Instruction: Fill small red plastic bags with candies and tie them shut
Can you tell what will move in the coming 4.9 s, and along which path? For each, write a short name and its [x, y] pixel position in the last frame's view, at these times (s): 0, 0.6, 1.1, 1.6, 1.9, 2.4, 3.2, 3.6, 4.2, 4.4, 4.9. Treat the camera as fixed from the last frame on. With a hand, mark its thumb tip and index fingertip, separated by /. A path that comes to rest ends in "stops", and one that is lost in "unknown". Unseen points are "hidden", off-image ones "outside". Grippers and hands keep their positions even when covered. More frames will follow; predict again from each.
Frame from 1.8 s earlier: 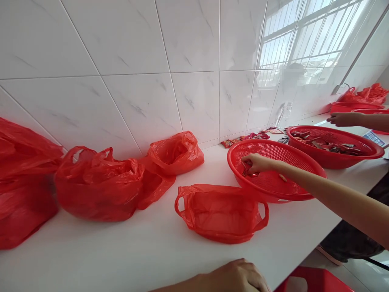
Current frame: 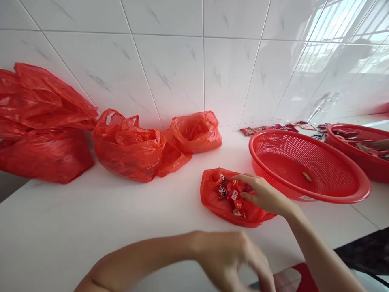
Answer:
small red plastic bag: [231, 199] [233, 199] [230, 193] [230, 192] [226, 186] [229, 185] [223, 183] [222, 178] [220, 180] [221, 179] [224, 176]
handful of wrapped candies: [234, 197] [234, 193] [234, 186] [237, 184] [234, 180] [235, 188] [221, 180] stops
small wrapped candy: hidden hidden hidden [237, 176] [239, 173] [285, 156] [287, 179] stops
red candy packet with black lettering: [222, 191] [222, 191] [222, 191] [222, 191] [222, 191] [222, 191] [222, 191] [222, 191] [222, 191] [222, 191] [218, 179]
left hand: [262, 270]/[264, 280] [215, 181]/[224, 173] [219, 177]/[225, 173] [226, 201]/[230, 182] [220, 193]/[226, 175] [226, 203]/[237, 188] [213, 193]/[213, 172] [209, 194]/[215, 158] [210, 186]/[208, 184] [212, 187]/[212, 184] [217, 174]/[221, 174]
right hand: [242, 191]/[229, 179] [243, 193]/[230, 185] [237, 183]/[228, 175] [240, 178]/[235, 169] [237, 175]/[236, 171] [284, 160]/[286, 153] [232, 199]/[230, 193] [230, 195]/[227, 193] [232, 185]/[233, 184] [230, 182]/[230, 182] [222, 181]/[222, 176]

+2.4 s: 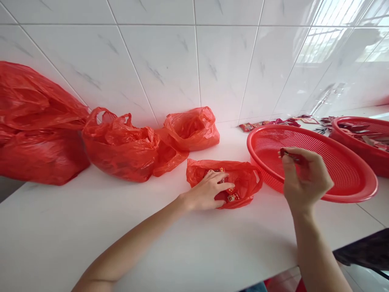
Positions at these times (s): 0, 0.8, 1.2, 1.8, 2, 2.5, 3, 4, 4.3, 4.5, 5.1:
small red plastic bag: [226, 183] [219, 182] [218, 177] [217, 179] [217, 178] [220, 175] [220, 177] [218, 179] stops
handful of wrapped candies: [229, 190] [213, 181] stops
small wrapped candy: [283, 153] [286, 178] stops
red candy packet with black lettering: [216, 188] [216, 188] [216, 188] [216, 188] [216, 188] [212, 179] [209, 183] [221, 178] [222, 176] [225, 178] [223, 185]
left hand: [223, 203]/[234, 187] [209, 192]/[210, 170] [205, 193]/[211, 156] [206, 185]/[205, 183] [209, 186]/[209, 183] [213, 173]/[217, 172] [204, 181]/[209, 182] [220, 170]/[219, 178] [220, 165]/[216, 178] [225, 173]/[225, 174] [229, 175]/[228, 177]
right hand: [283, 158]/[284, 150] [229, 198]/[227, 192] [228, 194]/[224, 192] [229, 184]/[229, 184] [226, 181]/[227, 181] [218, 181]/[218, 174] [215, 185]/[215, 177] [226, 176]/[230, 169] [230, 173]/[233, 166] [230, 175]/[233, 164] [229, 176]/[229, 175]

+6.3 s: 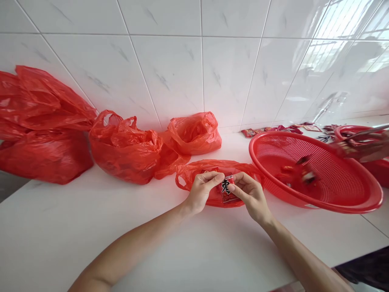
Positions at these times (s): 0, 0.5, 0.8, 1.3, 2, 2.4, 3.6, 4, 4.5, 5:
small red plastic bag: [220, 184] [221, 184] [214, 179] [206, 172] [203, 175] [217, 179] [218, 172] [230, 175] [218, 177] [215, 182]
red candy packet with black lettering: [229, 190] [210, 186] [210, 186] [210, 186] hidden hidden hidden hidden hidden hidden
left hand: [226, 174]/[225, 184] [211, 173]/[214, 171] [199, 179]/[203, 166] [187, 168]/[193, 158] [157, 169]/[169, 173] [157, 151]/[147, 156] [211, 111]/[204, 115] [175, 152]/[170, 152] [182, 131]/[177, 125] [190, 155]/[193, 152]
right hand: [229, 184]/[230, 185] [232, 180]/[231, 175] [234, 182]/[230, 173] [232, 183]/[227, 169] [259, 146]/[262, 129] [269, 129]/[268, 114] [244, 145]/[233, 155] [269, 137]/[256, 137] [252, 147]/[250, 149] [244, 159]/[241, 154]

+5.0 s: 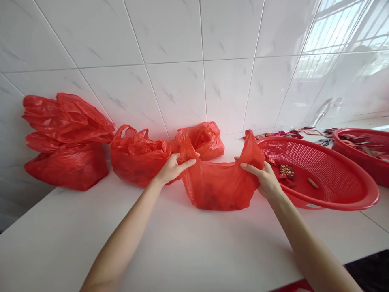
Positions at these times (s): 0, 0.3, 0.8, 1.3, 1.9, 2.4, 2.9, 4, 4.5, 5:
small red plastic bag: [220, 184] [218, 189] [225, 179] [223, 185] [223, 188] [220, 185] [218, 184] [218, 189] [217, 192] [220, 184]
left hand: [197, 160]/[199, 158] [198, 152]/[191, 163] [201, 144]/[192, 155] [213, 154]/[206, 166] [226, 164]/[230, 164] [217, 156]/[213, 160] [214, 153]/[211, 157] [224, 160]/[228, 175] [221, 156]/[221, 166] [204, 156]/[201, 152]
right hand: [244, 163]/[242, 158] [254, 157]/[246, 159] [254, 155]/[241, 157] [242, 160]/[246, 176] [226, 175]/[229, 180] [231, 170]/[227, 181] [223, 181]/[225, 184] [230, 176]/[235, 162] [237, 174]/[234, 175] [248, 169]/[247, 175]

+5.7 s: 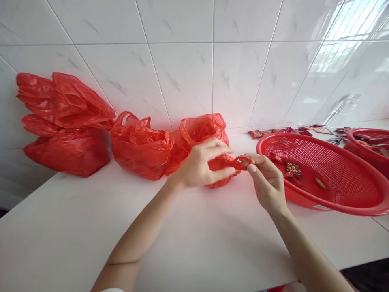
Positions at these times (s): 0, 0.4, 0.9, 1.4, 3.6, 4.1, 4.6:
small red plastic bag: [222, 172] [223, 183] [224, 199] [222, 190] hidden hidden hidden
left hand: [234, 167]/[236, 154] [237, 154]/[233, 162] [224, 141]/[216, 154] [228, 144]/[224, 152] unknown
right hand: [250, 165]/[247, 167] [238, 171]/[233, 155] [219, 181]/[229, 188] [223, 178]/[223, 167] [238, 199]/[231, 197] [231, 202]/[225, 202] [229, 197]/[223, 200]

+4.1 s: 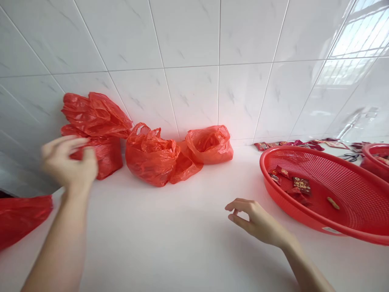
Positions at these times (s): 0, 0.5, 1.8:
left hand: [104, 144]/[105, 137] [215, 137]/[213, 132] [246, 185]/[237, 196]
right hand: [231, 215]/[225, 214] [231, 209]/[224, 212] [242, 191]/[252, 163]

